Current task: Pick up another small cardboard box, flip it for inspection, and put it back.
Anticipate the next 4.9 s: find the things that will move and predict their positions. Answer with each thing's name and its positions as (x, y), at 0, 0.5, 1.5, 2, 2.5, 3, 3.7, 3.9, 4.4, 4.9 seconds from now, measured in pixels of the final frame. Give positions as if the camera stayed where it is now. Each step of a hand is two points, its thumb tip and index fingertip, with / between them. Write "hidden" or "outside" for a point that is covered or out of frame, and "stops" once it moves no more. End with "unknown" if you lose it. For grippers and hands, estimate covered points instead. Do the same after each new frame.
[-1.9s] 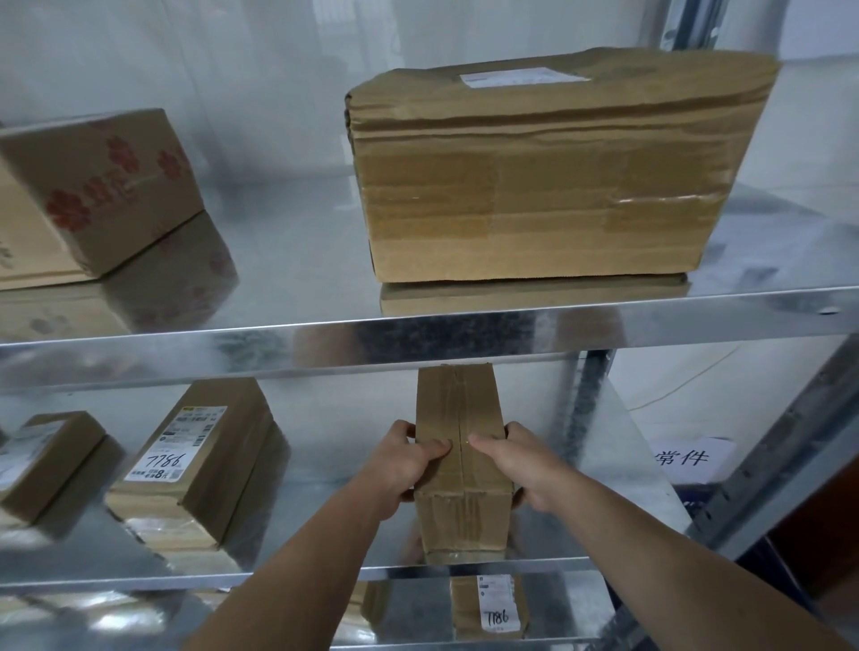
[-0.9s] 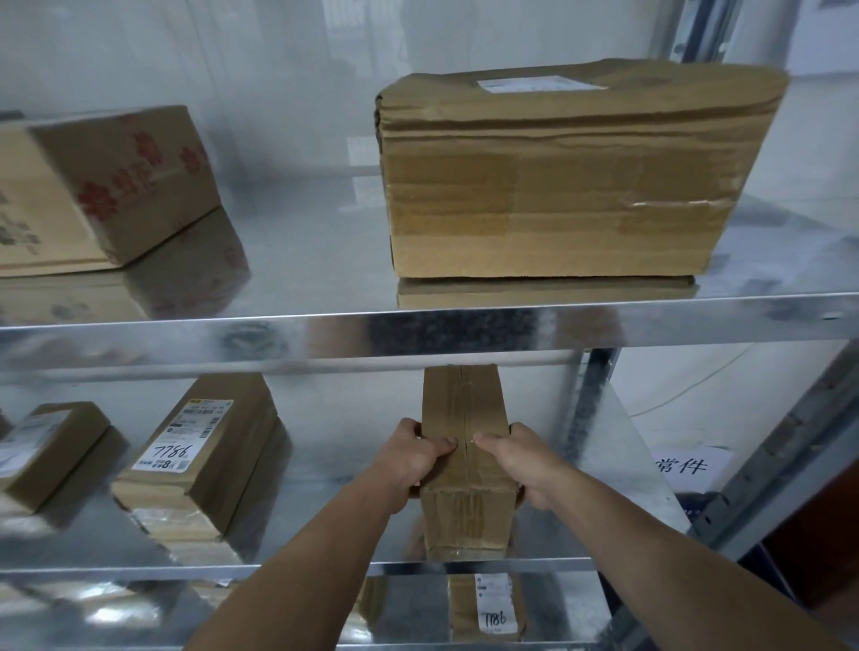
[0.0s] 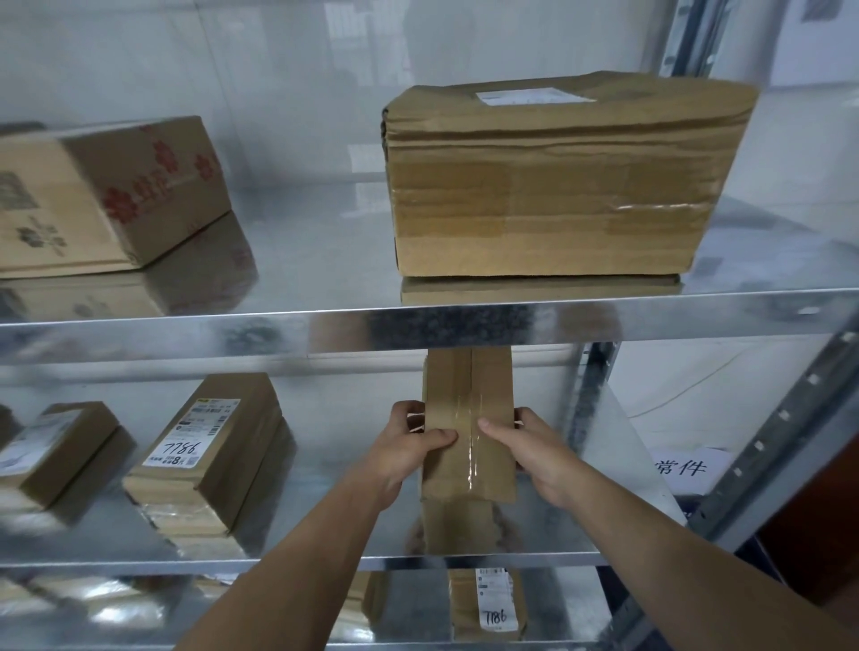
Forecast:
small brown cardboard box with green print: (468, 424) (456, 431) (460, 463) (460, 464) (460, 464) (460, 452) (459, 445) (450, 444) (453, 432) (456, 435)
left hand: (453, 429)/(431, 407) (406, 419)/(384, 419) (439, 447)/(425, 452) (438, 451)/(423, 451) (437, 450)/(424, 451) (436, 446)/(419, 441) (399, 409)/(407, 426) (383, 403)/(402, 416) (397, 379)/(409, 400) (415, 394)/(414, 406)
right hand: (475, 420)/(488, 417) (497, 418)/(479, 427) (470, 444)/(484, 460) (474, 448)/(480, 457) (473, 449)/(478, 457) (477, 444)/(477, 449) (481, 448)/(478, 441) (483, 436)/(477, 434) (497, 372)/(487, 396) (484, 390)/(485, 401)

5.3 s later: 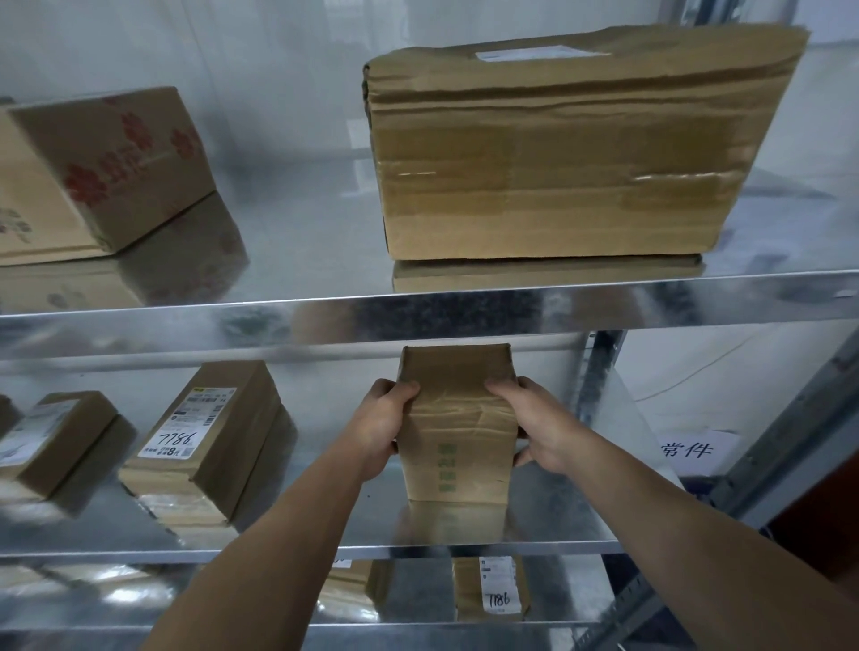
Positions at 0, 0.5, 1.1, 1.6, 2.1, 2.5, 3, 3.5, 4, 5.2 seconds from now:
small brown cardboard box with green print: (458, 423) (460, 423) (455, 424) (454, 428) (456, 443) (461, 446) (463, 444) (447, 430) (450, 422) (446, 422)
left hand: (413, 382)/(415, 394) (401, 372)/(418, 391) (390, 424)/(396, 441) (389, 410)/(375, 422) (404, 403)/(389, 413) (412, 405)/(395, 414) (412, 399)/(395, 413) (358, 416)/(377, 440) (378, 392)/(383, 400) (412, 377)/(400, 379)
right hand: (483, 379)/(486, 387) (490, 377)/(489, 386) (525, 391)/(504, 396) (536, 397)/(522, 413) (492, 399)/(518, 417) (502, 405)/(521, 419) (502, 401)/(513, 420) (509, 409)/(497, 425) (512, 397)/(505, 394) (472, 372)/(479, 390)

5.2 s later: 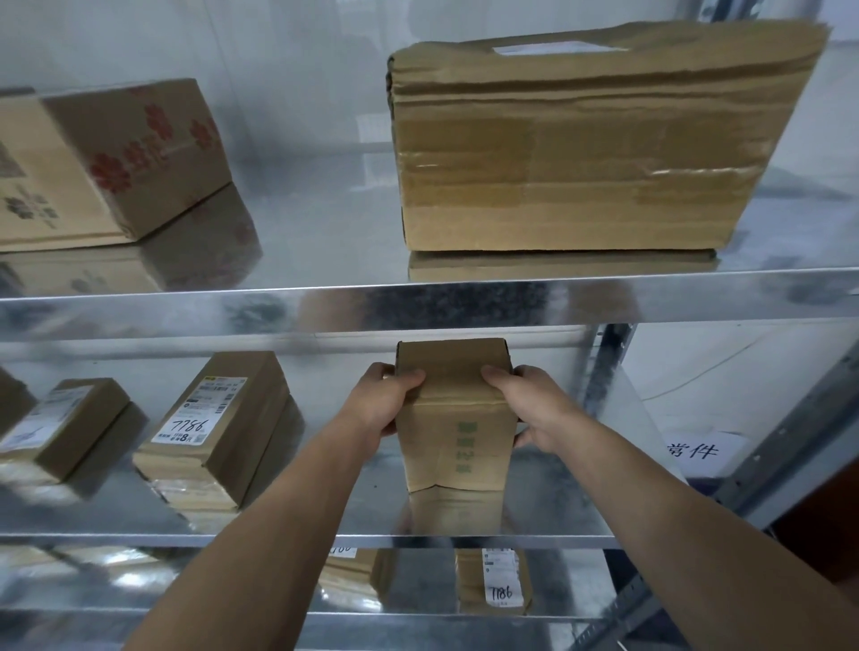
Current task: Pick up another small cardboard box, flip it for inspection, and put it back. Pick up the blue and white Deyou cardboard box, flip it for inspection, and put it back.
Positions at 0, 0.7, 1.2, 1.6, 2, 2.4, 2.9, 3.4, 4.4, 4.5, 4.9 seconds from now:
left hand: (421, 369)/(409, 372) (418, 365)/(409, 371) (391, 354)/(409, 373) (402, 392)/(407, 391) (409, 434)/(421, 421) (411, 441)/(421, 423) (415, 436)/(418, 420) (336, 415)/(344, 418) outside outside outside
right hand: (481, 366)/(488, 384) (486, 357)/(489, 379) (517, 340)/(497, 368) (497, 396)/(504, 402) (503, 418)/(507, 416) (503, 433)/(506, 428) (502, 425)/(507, 422) (393, 392)/(389, 381) outside outside outside

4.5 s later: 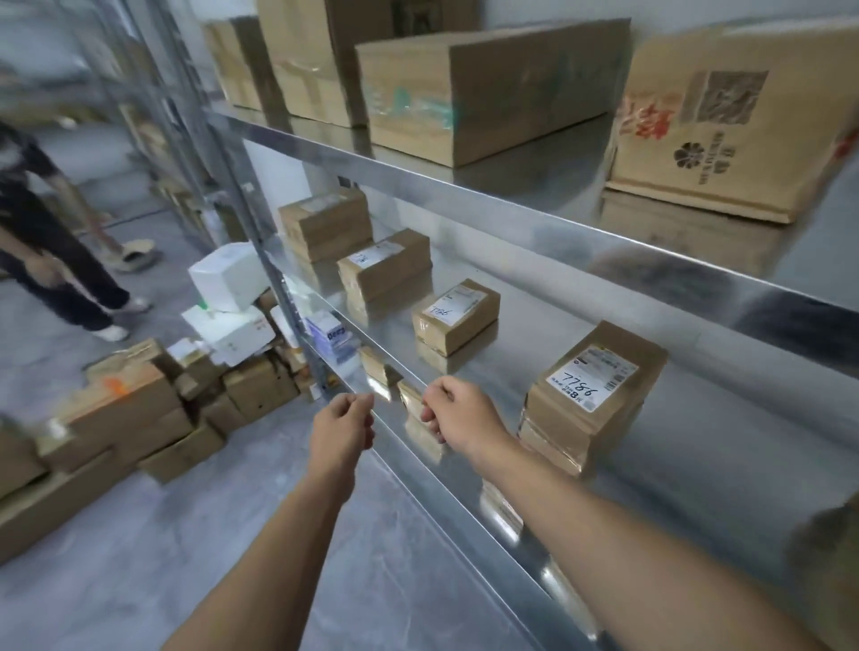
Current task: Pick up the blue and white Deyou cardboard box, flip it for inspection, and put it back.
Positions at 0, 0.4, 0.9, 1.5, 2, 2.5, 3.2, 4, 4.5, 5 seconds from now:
left hand: (369, 398)/(370, 415) (265, 378)/(265, 392) (248, 320)/(251, 328) (240, 281)/(241, 289) (253, 283)/(248, 287) (273, 295)/(271, 298) (309, 312)/(312, 313) (321, 317)/(324, 319) stops
right hand: (429, 395)/(422, 410) (340, 367)/(331, 378) (295, 316)/(285, 320) (267, 285)/(255, 287) (268, 295)/(256, 296) (294, 308)/(285, 308) (341, 339)/(334, 343) (353, 336)/(345, 336) stops

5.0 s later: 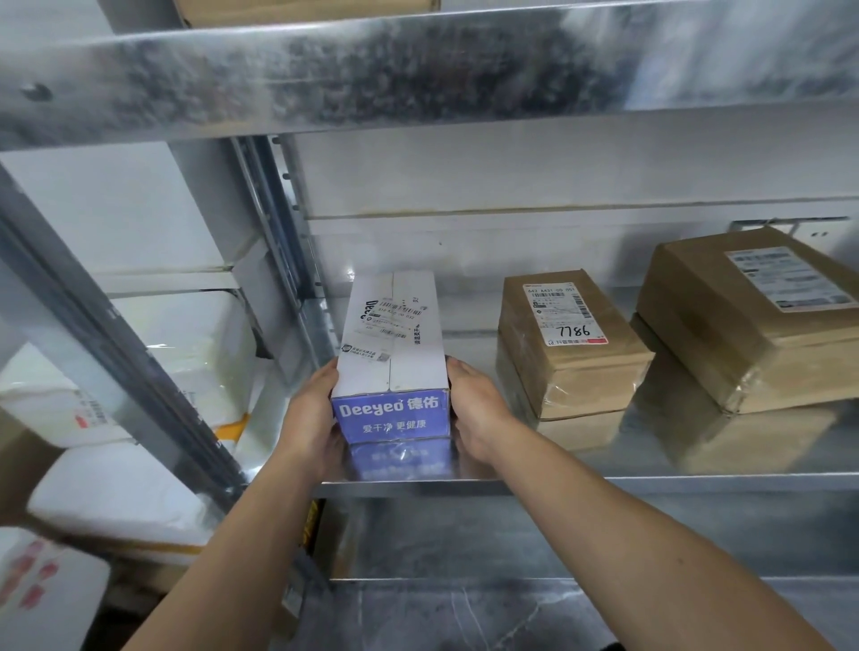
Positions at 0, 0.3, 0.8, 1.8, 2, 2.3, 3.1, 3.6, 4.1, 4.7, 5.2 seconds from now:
blue and white Deeyeo box: (392, 358) (391, 359) (390, 337) (396, 339) (393, 340) (392, 340) (392, 338) (388, 329) (393, 373) (394, 366) (396, 375)
left hand: (352, 362)/(374, 359) (355, 367)/(376, 363) (333, 402)/(342, 358) (342, 356)/(366, 346) (344, 351)/(369, 345) (341, 353)/(365, 345) (341, 356)/(365, 346) (340, 366)/(364, 346) (332, 345)/(351, 361) (335, 342)/(357, 328) (339, 364)/(351, 338)
right hand: (437, 359)/(421, 373) (441, 357)/(423, 371) (451, 371)/(435, 351) (459, 329)/(447, 321) (455, 326)/(442, 321) (456, 328)/(441, 322) (459, 330)/(444, 321) (458, 330)/(446, 314) (451, 325)/(442, 312) (446, 329)/(442, 308) (446, 346)/(443, 322)

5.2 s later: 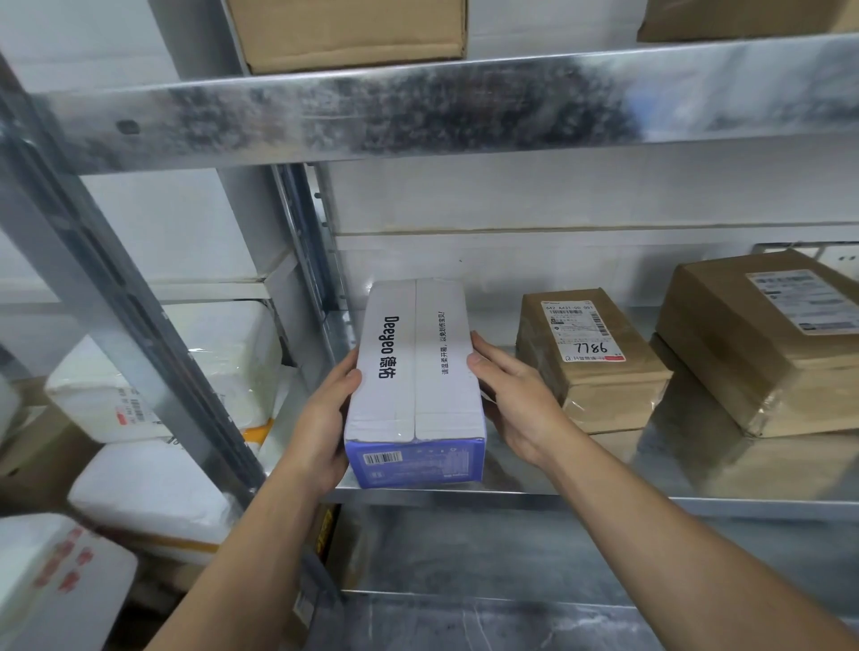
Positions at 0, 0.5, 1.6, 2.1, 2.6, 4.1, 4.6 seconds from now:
blue and white Deeyeo box: (416, 384) (427, 384) (422, 390) (422, 391) (424, 388) (416, 359) (423, 359)
left hand: (362, 372)/(374, 348) (351, 363)/(369, 348) (379, 366)/(384, 343) (377, 370)/(379, 344) (378, 374)/(391, 368) (364, 352)/(376, 335) (367, 351)/(375, 330)
right hand: (464, 359)/(462, 335) (474, 364)/(468, 343) (452, 356)/(439, 371) (456, 362)/(427, 386) (451, 350)/(429, 377) (451, 343)/(448, 338) (454, 335)/(439, 329)

